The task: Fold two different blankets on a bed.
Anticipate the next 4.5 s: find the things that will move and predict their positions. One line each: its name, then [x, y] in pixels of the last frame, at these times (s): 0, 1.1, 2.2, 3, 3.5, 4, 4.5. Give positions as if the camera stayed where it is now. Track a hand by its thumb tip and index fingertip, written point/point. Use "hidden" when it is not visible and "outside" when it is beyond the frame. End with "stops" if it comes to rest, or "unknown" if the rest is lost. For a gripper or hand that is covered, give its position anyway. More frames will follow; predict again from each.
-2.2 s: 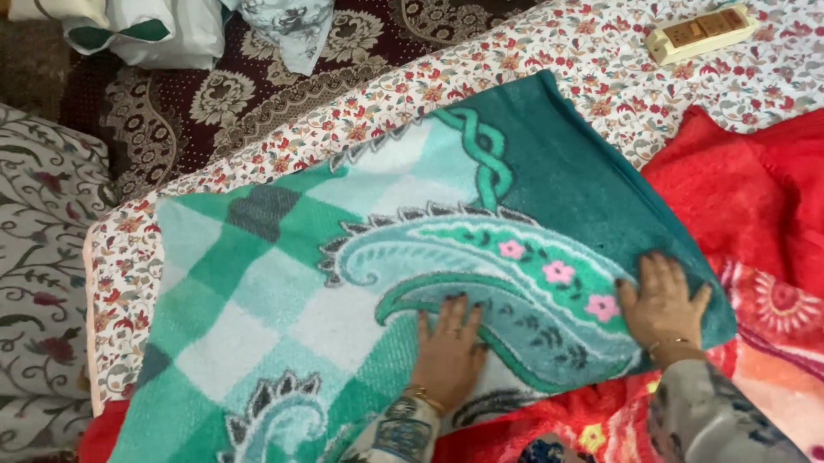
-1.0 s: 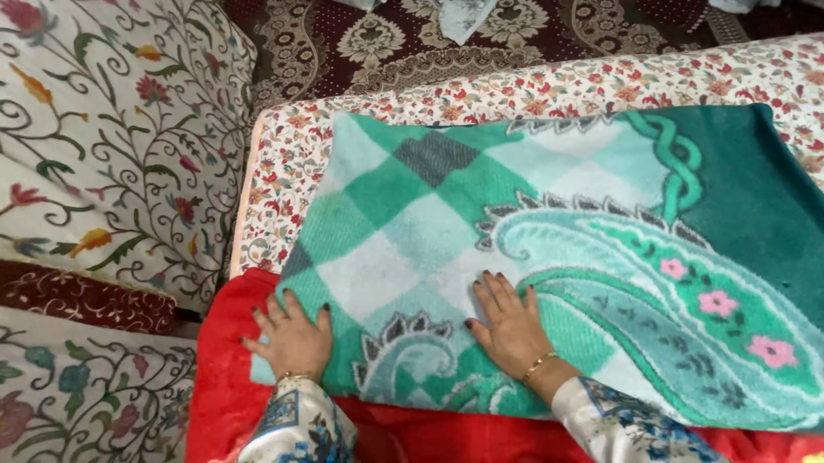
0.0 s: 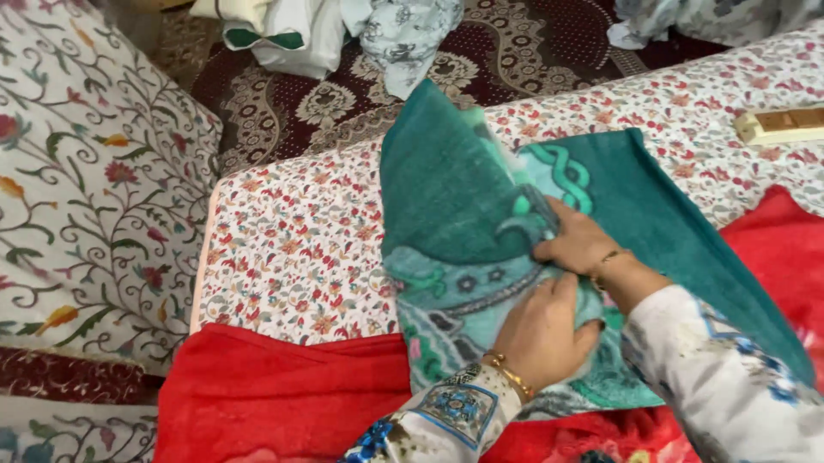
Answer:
green paisley blanket: [541, 270] [596, 266] [579, 250] [625, 253] stops
left hand: [585, 321]/[566, 280] [606, 340]/[584, 285] [595, 295]/[569, 245] [592, 299]/[567, 253] [608, 346]/[589, 295] [591, 362]/[581, 313] [585, 316]/[577, 272]
right hand: [537, 253]/[544, 199] [720, 174]/[737, 166] [557, 121]/[574, 99] [608, 270]/[623, 231] [633, 321]/[654, 280] [715, 335]/[747, 326] [615, 317]/[638, 285]

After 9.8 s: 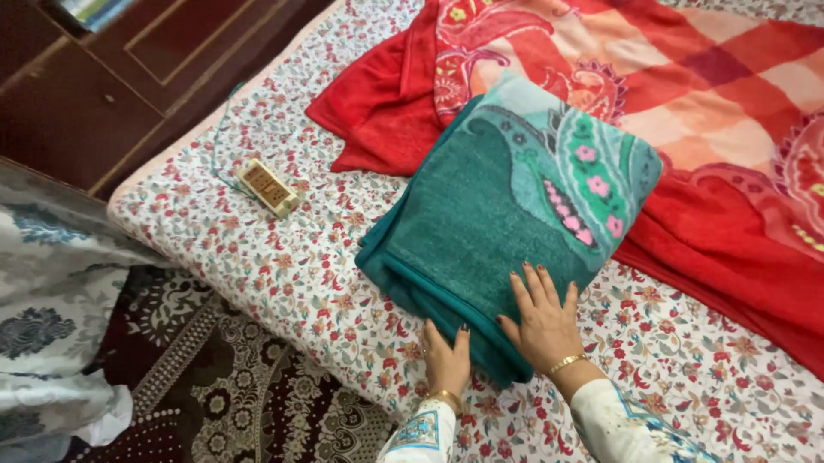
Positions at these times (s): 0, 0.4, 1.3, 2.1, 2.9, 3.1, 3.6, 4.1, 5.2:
green paisley blanket: [512, 225] [512, 227] [500, 241] [437, 301] [457, 295] [467, 297] [435, 326] [312, 446] outside
left hand: [466, 328]/[427, 318] [461, 313]/[427, 310] [450, 329]/[448, 321] [414, 320]/[339, 307] [399, 328]/[355, 318] [399, 336]/[350, 319] [336, 454]/[255, 442] outside outside
right hand: [504, 317]/[517, 273] [493, 320]/[508, 274] [497, 324]/[505, 278] [535, 280]/[571, 241] [557, 278]/[553, 267] [571, 272]/[568, 253] [564, 306]/[555, 276] [404, 432]/[402, 382] outside

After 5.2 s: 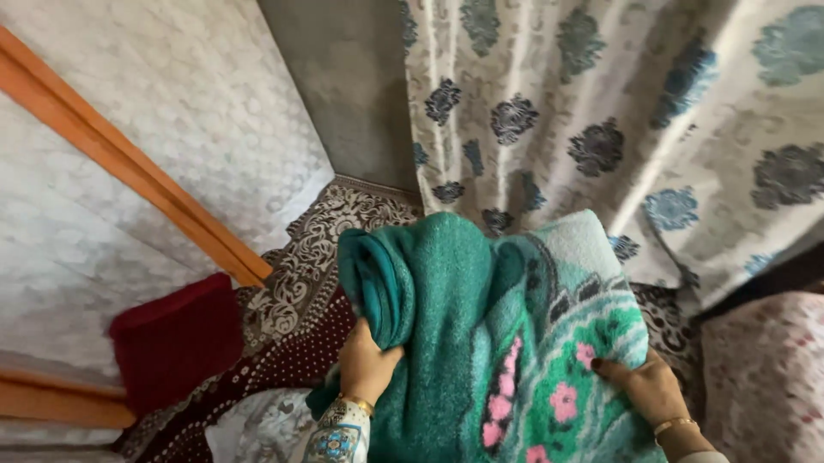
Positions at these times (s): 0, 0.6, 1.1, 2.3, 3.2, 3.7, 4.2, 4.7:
green paisley blanket: [489, 347] [427, 327] [434, 329] [428, 302] [428, 302] hidden hidden hidden
left hand: [399, 346]/[374, 324] [329, 294]/[321, 275] [335, 275]/[329, 272] [394, 211]/[394, 187] [484, 307]/[513, 279] outside/[631, 457] outside outside
right hand: [600, 364]/[615, 356] [471, 309]/[488, 301] [462, 308]/[478, 308] [450, 245]/[472, 223] [524, 410]/[573, 412] outside outside unknown

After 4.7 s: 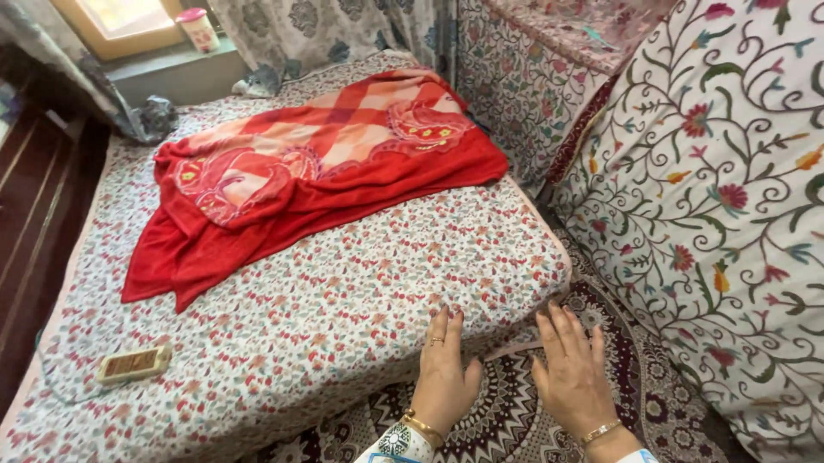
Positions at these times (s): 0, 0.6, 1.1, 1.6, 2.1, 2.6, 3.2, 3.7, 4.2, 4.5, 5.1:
red checked paisley blanket: [309, 167] [309, 167] [309, 167] [309, 167] [309, 167] [403, 106] [390, 108] [406, 59] [405, 37] stops
left hand: [474, 361]/[455, 314] [572, 262]/[552, 228] [578, 201]/[555, 178] [541, 169]/[520, 160] [531, 162]/[513, 162] [491, 184]/[487, 191] [472, 162]/[470, 164] [459, 108]/[454, 106] [444, 61]/[443, 60] [452, 48]/[449, 52] [418, 53]/[419, 54]
right hand: [534, 360]/[544, 312] [615, 259]/[616, 221] [613, 189]/[608, 158] [575, 153]/[561, 133] [542, 148]/[528, 133] [501, 170]/[493, 161] [490, 125]/[482, 129] [474, 51]/[467, 53] [462, 65]/[449, 56] [446, 37]/[436, 37] [461, 39]/[444, 35]

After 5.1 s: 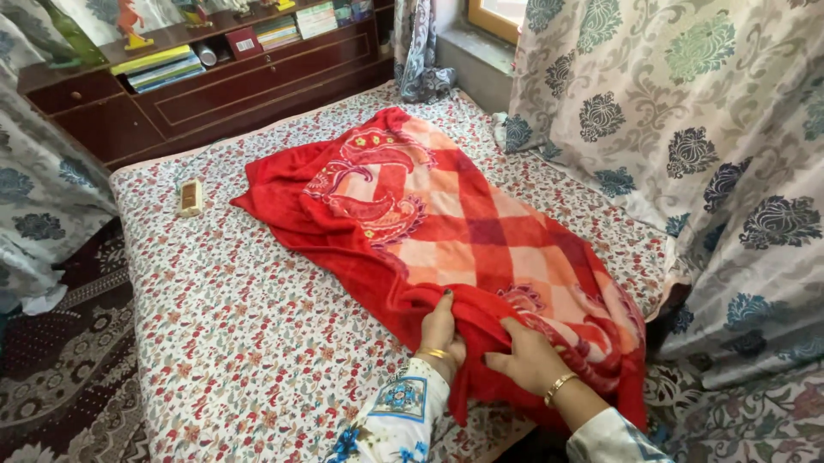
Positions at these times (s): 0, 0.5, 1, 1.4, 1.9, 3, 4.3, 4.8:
red checked paisley blanket: [451, 251] [452, 251] [452, 251] [448, 238] [443, 242] [462, 247] [417, 247] [407, 246]
left hand: [448, 292]/[461, 294] [462, 298]/[473, 297] [495, 325]/[479, 296] [506, 365]/[486, 309] [482, 357]/[472, 319] [470, 326]/[471, 308] [163, 366]/[165, 365] [434, 349]/[406, 291]
right hand: [487, 365]/[500, 323] [496, 332]/[500, 303] [515, 308]/[512, 291] [511, 287]/[502, 277] [533, 273]/[524, 244] [496, 338]/[489, 313] [527, 308]/[523, 302] [471, 315]/[457, 310]

